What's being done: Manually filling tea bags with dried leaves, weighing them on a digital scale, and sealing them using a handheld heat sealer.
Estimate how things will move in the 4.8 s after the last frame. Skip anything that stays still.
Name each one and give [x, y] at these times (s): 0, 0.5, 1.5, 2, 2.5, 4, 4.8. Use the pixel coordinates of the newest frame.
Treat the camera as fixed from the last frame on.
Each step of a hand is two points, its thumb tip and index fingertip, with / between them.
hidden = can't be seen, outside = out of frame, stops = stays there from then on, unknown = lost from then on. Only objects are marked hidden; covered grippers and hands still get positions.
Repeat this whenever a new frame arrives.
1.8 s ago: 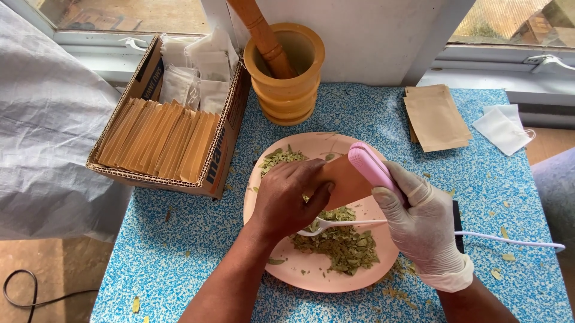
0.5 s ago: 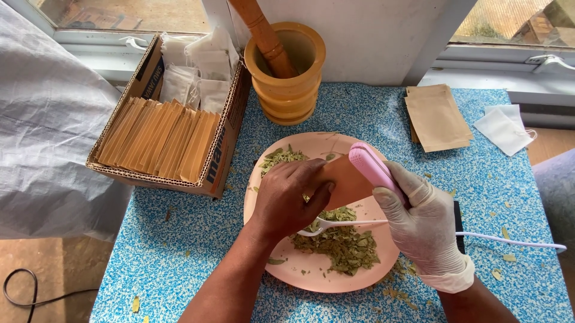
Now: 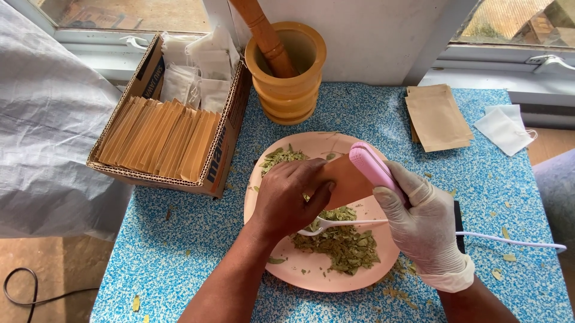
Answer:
pink handheld heat sealer: [380, 174] [380, 173] [381, 176] [377, 176] [377, 176] [503, 168] [512, 172]
left hand: [328, 183]/[327, 165] [327, 183]/[326, 165] [331, 181]/[329, 176] [331, 182]/[329, 180] [332, 182]/[330, 180] [329, 174]/[330, 159] [329, 174]/[328, 158]
right hand: [379, 190]/[386, 160] [379, 190]/[387, 161] [377, 191]/[385, 162] [374, 193]/[383, 163] [372, 193]/[378, 166] [474, 166]/[503, 161] [486, 172]/[521, 168]

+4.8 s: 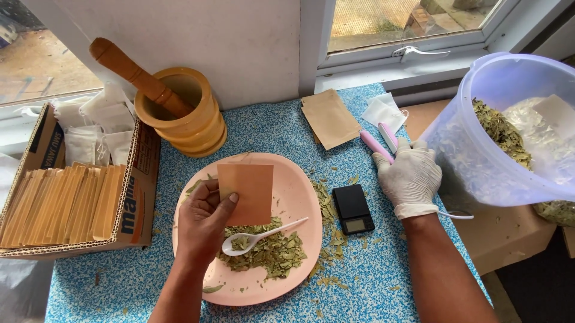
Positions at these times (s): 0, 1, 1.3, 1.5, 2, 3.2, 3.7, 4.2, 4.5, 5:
brown paper pouch: [245, 194] [199, 178] [198, 192] [204, 193] [217, 196] [26, 205] [40, 201] [75, 197] [87, 183] hidden
pink handheld heat sealer: [386, 151] [361, 163] stops
left hand: [235, 195]/[233, 180] [195, 181]/[193, 175] [179, 179]/[176, 171] [181, 180]/[176, 173] [186, 190]/[190, 168] [17, 229]/[1, 231] [33, 219]/[20, 220] [76, 217]/[74, 218] [113, 183]/[76, 151] [128, 184]/[96, 151]
right hand: [374, 154]/[399, 144] [211, 182]/[204, 158] [205, 188]/[198, 168] [218, 183]/[208, 166] [235, 179]/[223, 165] [206, 188]/[212, 151] [208, 187]/[212, 150] [208, 186]/[214, 148] stops

